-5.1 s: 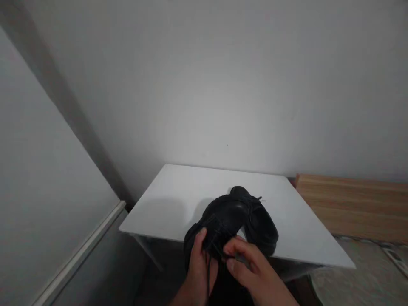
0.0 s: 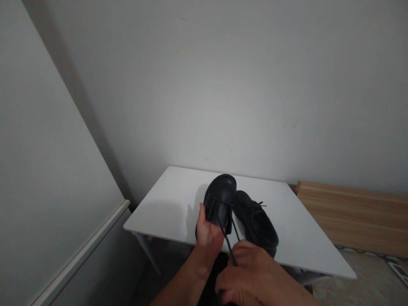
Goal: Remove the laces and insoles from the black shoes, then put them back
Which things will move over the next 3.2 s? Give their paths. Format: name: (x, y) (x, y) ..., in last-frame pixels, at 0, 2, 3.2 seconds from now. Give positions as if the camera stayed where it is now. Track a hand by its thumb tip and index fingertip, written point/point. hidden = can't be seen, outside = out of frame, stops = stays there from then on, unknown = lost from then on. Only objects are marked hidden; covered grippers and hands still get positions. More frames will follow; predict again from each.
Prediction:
black leather shoe: (218, 206) (211, 224) (205, 217)
black shoelace: (230, 242) (286, 212) (237, 248)
left hand: (205, 204)/(222, 200) (221, 226)/(219, 218) (200, 196)/(209, 199)
right hand: (221, 305)/(220, 305) (257, 211)/(268, 213) (245, 226)/(246, 244)

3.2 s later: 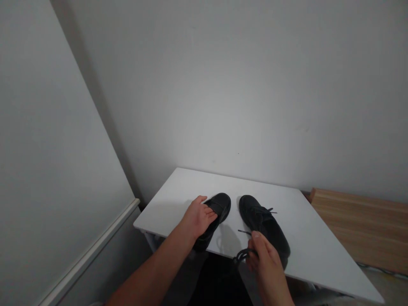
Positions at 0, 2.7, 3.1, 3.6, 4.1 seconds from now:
black shoelace: (244, 253) hidden (209, 248) (199, 269) (195, 256)
gray insole: hidden hidden (211, 214) (173, 196) (163, 212)
left hand: (208, 198)/(216, 201) (215, 218)/(214, 218) (206, 200)/(204, 202) (155, 205)/(161, 200) (181, 256)/(188, 234)
right hand: (253, 231)/(254, 250) (201, 273)/(201, 286) (207, 249)/(204, 258) (204, 267)/(200, 278) (196, 257)/(192, 267)

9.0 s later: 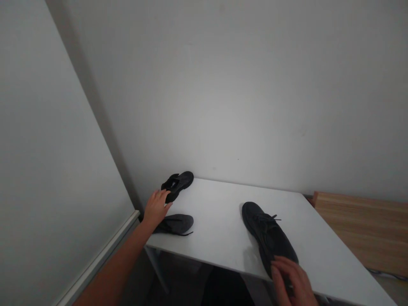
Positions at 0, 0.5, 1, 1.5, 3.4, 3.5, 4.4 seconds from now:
black leather shoe: (268, 238) (270, 240) (258, 240) (258, 234) (247, 232) (248, 231) (251, 241)
black shoelace: (267, 221) (267, 221) (267, 221) (269, 231) hidden (272, 262) (272, 274)
left hand: (170, 203)/(170, 193) (165, 197)/(167, 193) (247, 230)/(250, 229) (249, 216)/(261, 215) (228, 234)/(249, 234) (228, 234)/(250, 233) (229, 240)/(250, 242)
right hand: (271, 274)/(270, 265) (277, 263)/(282, 252) (268, 253)/(270, 252) (274, 228)/(270, 234) unknown

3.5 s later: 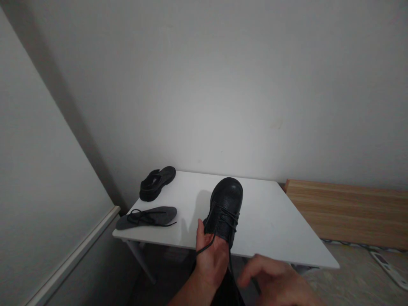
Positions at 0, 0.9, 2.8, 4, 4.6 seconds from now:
black leather shoe: (224, 213) (226, 221) hidden hidden (225, 215)
black shoelace: (225, 225) (231, 239) (243, 235) (215, 224) (228, 230)
right hand: outside (248, 270)/(248, 272) (246, 250)/(253, 220) (236, 303)/(227, 291) (232, 239)/(233, 241)

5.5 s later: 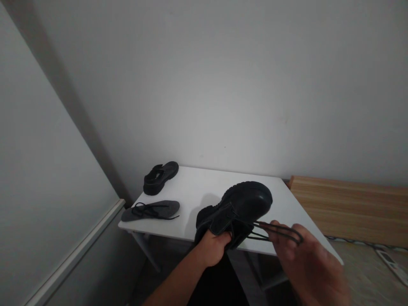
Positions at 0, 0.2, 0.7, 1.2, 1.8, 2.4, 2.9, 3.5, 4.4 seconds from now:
black leather shoe: (232, 214) (235, 217) (225, 211) (219, 209) (227, 209) (221, 210) (222, 211) (217, 211) (214, 213)
black shoelace: (271, 229) (267, 231) (286, 221) (309, 229) (231, 207) (265, 203) (306, 197) (267, 213) (262, 209)
left hand: (234, 234)/(237, 235) (235, 237)/(237, 228) (230, 223)/(226, 202) (227, 224)/(222, 205) (226, 224)/(227, 209) (227, 226)/(229, 213) (229, 227)/(230, 211) (227, 223)/(224, 204) (212, 194)/(217, 190)
right hand: (313, 245)/(291, 249) (291, 242)/(274, 239) (303, 242)/(294, 246) (304, 238)/(300, 256) (241, 211)/(239, 207) unknown

